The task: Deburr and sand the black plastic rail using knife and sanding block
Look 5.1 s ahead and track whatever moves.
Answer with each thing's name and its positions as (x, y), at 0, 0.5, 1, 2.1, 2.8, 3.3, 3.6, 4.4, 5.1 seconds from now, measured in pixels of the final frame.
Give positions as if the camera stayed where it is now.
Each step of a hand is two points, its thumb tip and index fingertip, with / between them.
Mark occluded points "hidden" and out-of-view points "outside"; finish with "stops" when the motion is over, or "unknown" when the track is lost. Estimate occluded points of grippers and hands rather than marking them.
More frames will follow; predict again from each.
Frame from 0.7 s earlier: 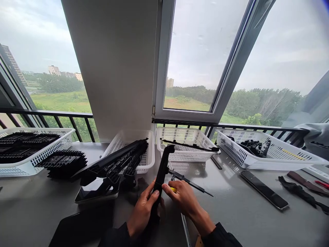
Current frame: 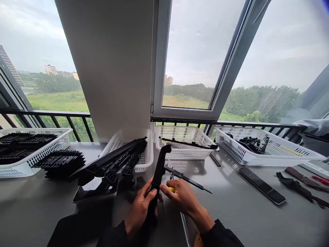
black plastic rail with hooked end: (155, 187) (155, 189) (157, 194) (154, 192) (152, 195) (152, 198) (151, 199) (155, 208) (155, 208)
yellow-handled deburring knife: (171, 189) (172, 188) (171, 191) (176, 183) (176, 187) (178, 184) (179, 183) (182, 190) (181, 185)
left hand: (159, 187)/(157, 176) (160, 189)/(158, 174) (159, 199)/(160, 177) (157, 192)/(157, 173) (156, 191)/(158, 176) (157, 192)/(162, 180) (157, 194)/(161, 181) (161, 208)/(168, 191) (162, 207)/(169, 189)
right hand: (159, 184)/(174, 197) (161, 183)/(174, 196) (159, 187)/(169, 202) (166, 177)/(177, 190) (165, 183)/(178, 194) (167, 181)/(178, 193) (169, 179)/(179, 192) (170, 191)/(185, 195) (169, 186)/(184, 193)

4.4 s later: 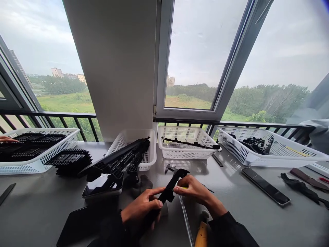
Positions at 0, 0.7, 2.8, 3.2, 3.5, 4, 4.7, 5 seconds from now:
black plastic rail with hooked end: (158, 204) (158, 203) hidden (157, 210) (156, 209) stops
yellow-handled deburring knife: (184, 187) (183, 183) (169, 194) (172, 192) (173, 192) (174, 189) (175, 188) (174, 185)
right hand: (172, 188)/(187, 193) (172, 184)/(186, 191) (157, 187)/(171, 203) (160, 184)/(172, 200) (161, 184)/(175, 198) (163, 182)/(174, 198) (164, 181)/(173, 199) (166, 179)/(173, 196)

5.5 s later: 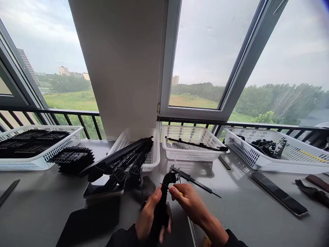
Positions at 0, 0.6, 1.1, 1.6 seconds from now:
right hand: (169, 185)/(176, 203) (169, 182)/(175, 203) (171, 182)/(182, 199) (171, 184)/(177, 203)

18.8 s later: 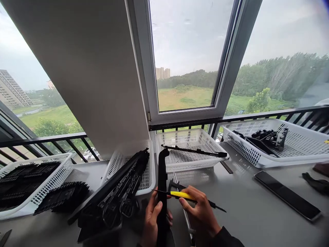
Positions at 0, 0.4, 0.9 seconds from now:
left hand: (161, 200)/(160, 189) (159, 199)/(158, 189) (154, 198)/(159, 190)

